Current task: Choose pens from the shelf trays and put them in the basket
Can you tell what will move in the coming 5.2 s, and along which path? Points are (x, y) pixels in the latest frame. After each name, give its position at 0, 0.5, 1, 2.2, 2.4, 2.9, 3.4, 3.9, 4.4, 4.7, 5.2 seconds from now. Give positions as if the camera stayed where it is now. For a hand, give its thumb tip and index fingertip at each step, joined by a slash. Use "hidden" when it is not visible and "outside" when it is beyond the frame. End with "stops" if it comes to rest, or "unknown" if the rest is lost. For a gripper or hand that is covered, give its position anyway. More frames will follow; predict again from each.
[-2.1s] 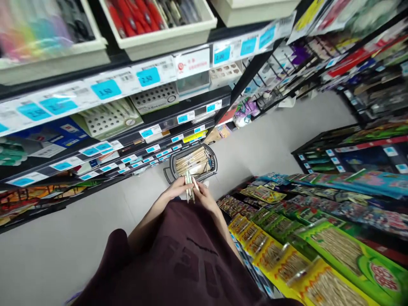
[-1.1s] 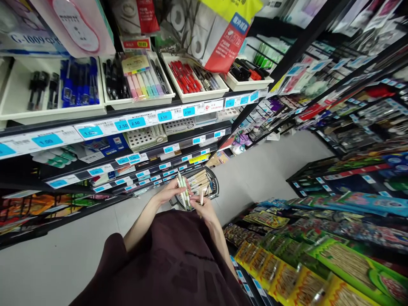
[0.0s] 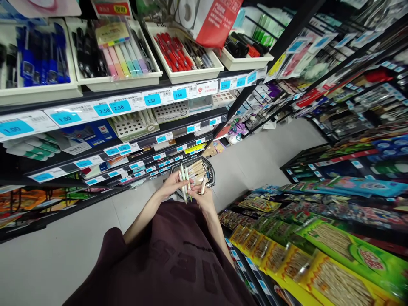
white and pale green pen: (188, 180) (182, 181) (184, 185) (198, 187) (204, 194) (209, 196) (208, 194) (206, 193) (207, 189) (206, 189) (201, 178)
white and pale pink pen: (203, 186) (196, 186) (198, 181) (222, 179) (220, 180) (222, 183) (221, 180) (217, 178) (220, 178) (220, 177) (212, 175)
left hand: (190, 183)/(190, 174) (184, 182)/(185, 172) (184, 183)/(187, 173) (184, 183)/(183, 185) (189, 193)/(187, 191) (200, 207)/(203, 201) (201, 205)/(203, 200) (200, 203)/(201, 200) unknown
right hand: (188, 191)/(191, 190) (183, 189)/(185, 191) (193, 180)/(190, 190) (218, 172)/(216, 175) (227, 172)/(220, 185) (229, 174)/(222, 187) (225, 173)/(221, 185) (223, 169)/(217, 183) (218, 169)/(211, 181) (217, 169)/(209, 179) (202, 172)/(201, 172)

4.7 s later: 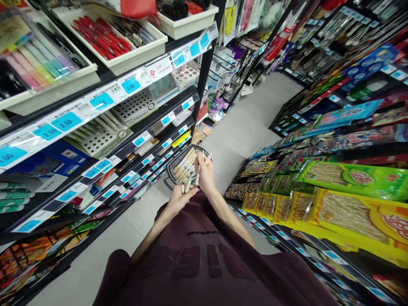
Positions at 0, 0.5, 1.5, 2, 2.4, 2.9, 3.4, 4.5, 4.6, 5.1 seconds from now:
white and pale green pen: (198, 175) (190, 166) (116, 141) hidden hidden hidden hidden hidden hidden hidden
white and pale pink pen: (208, 159) (200, 159) (131, 141) (116, 132) (113, 134) (106, 137) hidden (144, 163) (145, 158) (139, 156)
white pen with green grip: hidden hidden hidden hidden hidden hidden hidden (141, 189) (140, 182) (135, 175)
left hand: (198, 189)/(197, 193) (184, 182)/(186, 185) unknown
right hand: (201, 153)/(198, 165) (189, 161)/(188, 160) (117, 143)/(116, 140) (105, 133)/(116, 137) (103, 134)/(113, 134) (100, 134)/(110, 135) (97, 135)/(109, 135) (131, 176)/(139, 176) (131, 170)/(137, 171) (126, 167)/(132, 168)

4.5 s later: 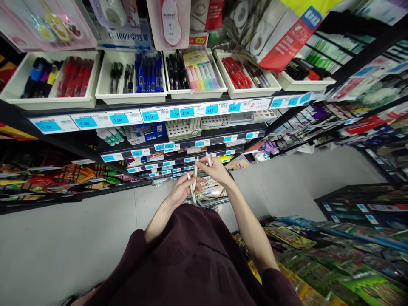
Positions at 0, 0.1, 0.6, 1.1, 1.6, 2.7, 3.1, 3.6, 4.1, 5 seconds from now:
white and pale pink pen: (209, 160) (212, 156) (210, 153) (207, 155) (208, 155) (211, 153) (210, 153) (208, 153) (206, 155) (198, 130)
white pen with green grip: (195, 178) (197, 172) (197, 165) (196, 166) (196, 168) (198, 170) (196, 169) (194, 166) (195, 170) hidden
slim cream-white pen: (191, 189) (192, 189) (192, 187) (191, 187) (191, 189) (191, 190) (190, 189) (188, 186) (185, 189) (180, 193)
left hand: (196, 178)/(199, 174) (197, 178)/(201, 173) (199, 176)/(203, 173) (198, 177)/(201, 174) (199, 179)/(202, 177) (196, 179)/(199, 176) (195, 178)/(199, 176) (195, 176)/(198, 175) (195, 177)/(196, 177) (184, 177)/(186, 175)
right hand: (196, 164)/(197, 167) (198, 160)/(198, 163) (198, 155)/(197, 158) (195, 155)/(191, 157) (197, 157)/(191, 154) (196, 158)/(203, 160) (196, 157)/(201, 158) (194, 157)/(193, 151) (193, 157)/(194, 159) (193, 127)/(192, 130)

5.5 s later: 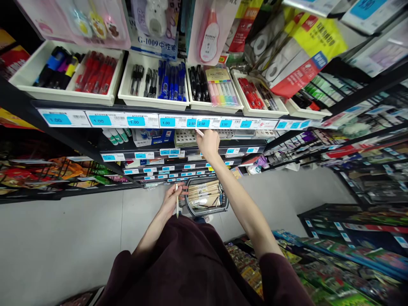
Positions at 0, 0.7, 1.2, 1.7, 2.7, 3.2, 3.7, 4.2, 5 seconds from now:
white pen with green grip: hidden hidden (198, 162) (197, 164) (198, 162) (195, 163) (196, 162) (194, 161) (194, 139)
slim cream-white pen: (177, 201) (177, 199) (185, 196) (188, 195) (187, 193) (185, 194) stops
left hand: (183, 186)/(184, 183) (183, 184)/(184, 182) (190, 183)/(192, 182) (189, 186)/(193, 180) (191, 189)/(186, 182) (189, 190)/(184, 183) (189, 189)/(184, 184) (189, 189)/(185, 184) (186, 187)/(184, 182)
right hand: (198, 132)/(200, 138) (195, 131)/(196, 134) (192, 149)/(188, 156) (190, 154)/(188, 159) (193, 151)/(192, 156) (191, 154)/(191, 155) (190, 157)/(192, 156) (188, 155)/(191, 156) (192, 134)/(190, 135)

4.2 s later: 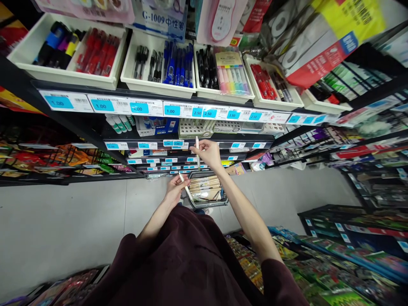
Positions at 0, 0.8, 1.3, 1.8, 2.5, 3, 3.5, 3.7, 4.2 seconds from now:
white pen with green grip: (198, 153) (199, 129) (189, 124) hidden hidden hidden hidden hidden hidden
slim cream-white pen: (186, 187) (184, 185) (180, 186) (178, 188) (186, 182) (204, 182) (210, 183) (211, 184) (209, 173)
left hand: (191, 180)/(187, 175) (188, 179)/(186, 174) (184, 180)/(181, 175) (181, 181)/(179, 176) (187, 173)/(188, 169) (209, 175)/(208, 172) (213, 180)/(211, 178) (214, 180)/(212, 178) (207, 170)/(204, 167)
right hand: (191, 147)/(194, 148) (196, 124)/(194, 126) (187, 120)/(187, 126) (180, 117)/(181, 123) (193, 185)/(190, 187) (204, 195)/(204, 192) (216, 195)/(215, 193) (217, 196)/(216, 194) (218, 197)/(215, 194)

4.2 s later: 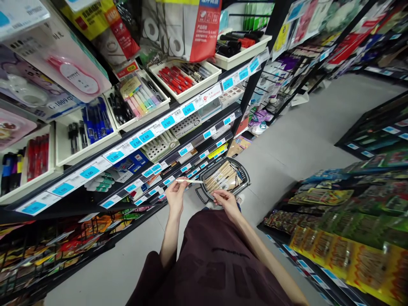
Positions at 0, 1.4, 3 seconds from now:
slim cream-white pen: (189, 181) (156, 148) hidden
left hand: (185, 181)/(184, 178) (159, 147)/(156, 145) unknown

